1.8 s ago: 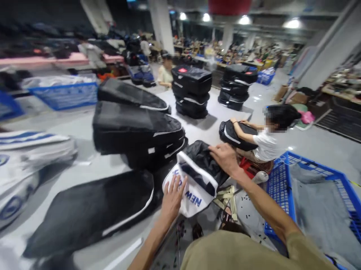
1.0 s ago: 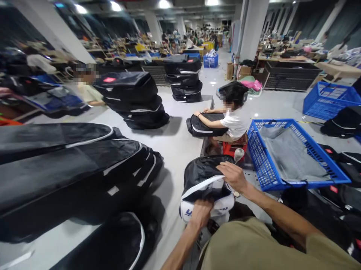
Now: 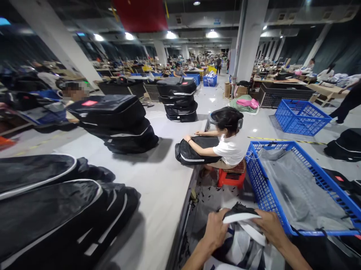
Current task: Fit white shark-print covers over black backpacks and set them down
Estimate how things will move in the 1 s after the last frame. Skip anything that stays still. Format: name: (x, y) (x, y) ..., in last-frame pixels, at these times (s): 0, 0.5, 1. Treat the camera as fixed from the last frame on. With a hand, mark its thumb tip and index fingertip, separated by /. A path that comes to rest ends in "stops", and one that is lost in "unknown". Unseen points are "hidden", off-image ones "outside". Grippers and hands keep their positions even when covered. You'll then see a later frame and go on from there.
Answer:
white shark-print backpack with black lining: (240, 240) (231, 222) (233, 226)
left hand: (229, 219)/(233, 218) (225, 200)/(218, 212) (225, 205)/(221, 222)
right hand: (248, 216)/(254, 225) (226, 188)/(237, 197) (229, 188)/(238, 200)

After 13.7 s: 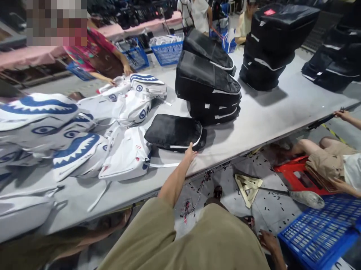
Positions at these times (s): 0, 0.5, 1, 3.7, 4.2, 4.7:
white shark-print backpack with black lining: (175, 133) (191, 145) (234, 152) (232, 145) (234, 151) (224, 145)
left hand: (192, 144)/(192, 148) (206, 162)/(202, 162) (228, 171)/(232, 186) (210, 151)/(207, 146) (206, 168)/(203, 166) (212, 163)/(230, 157)
right hand: (259, 227)/(262, 232) (235, 179)/(235, 181) (252, 147)/(255, 145) (243, 126)/(252, 126) (267, 119)/(272, 124) (236, 118)/(238, 114)

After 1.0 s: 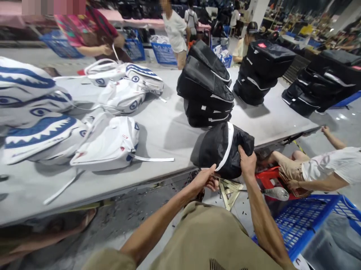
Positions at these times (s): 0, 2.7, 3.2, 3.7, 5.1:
white shark-print backpack with black lining: (223, 150) (222, 144) (223, 150) (214, 144) (217, 139)
left hand: (217, 164)/(218, 179) (202, 147)/(199, 143) (195, 164)/(192, 163) (201, 160)/(218, 157) (205, 141)/(214, 142)
right hand: (238, 146)/(241, 147) (233, 128)/(240, 130) (252, 127)/(256, 132) (228, 121)/(229, 118) unknown

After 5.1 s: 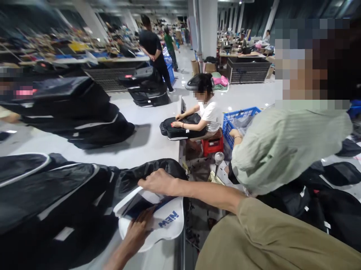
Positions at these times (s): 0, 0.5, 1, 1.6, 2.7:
white shark-print backpack with black lining: (151, 204) (168, 195) (215, 203) (225, 174) (215, 157)
left hand: (146, 228)/(154, 209) (166, 212)/(170, 207) unknown

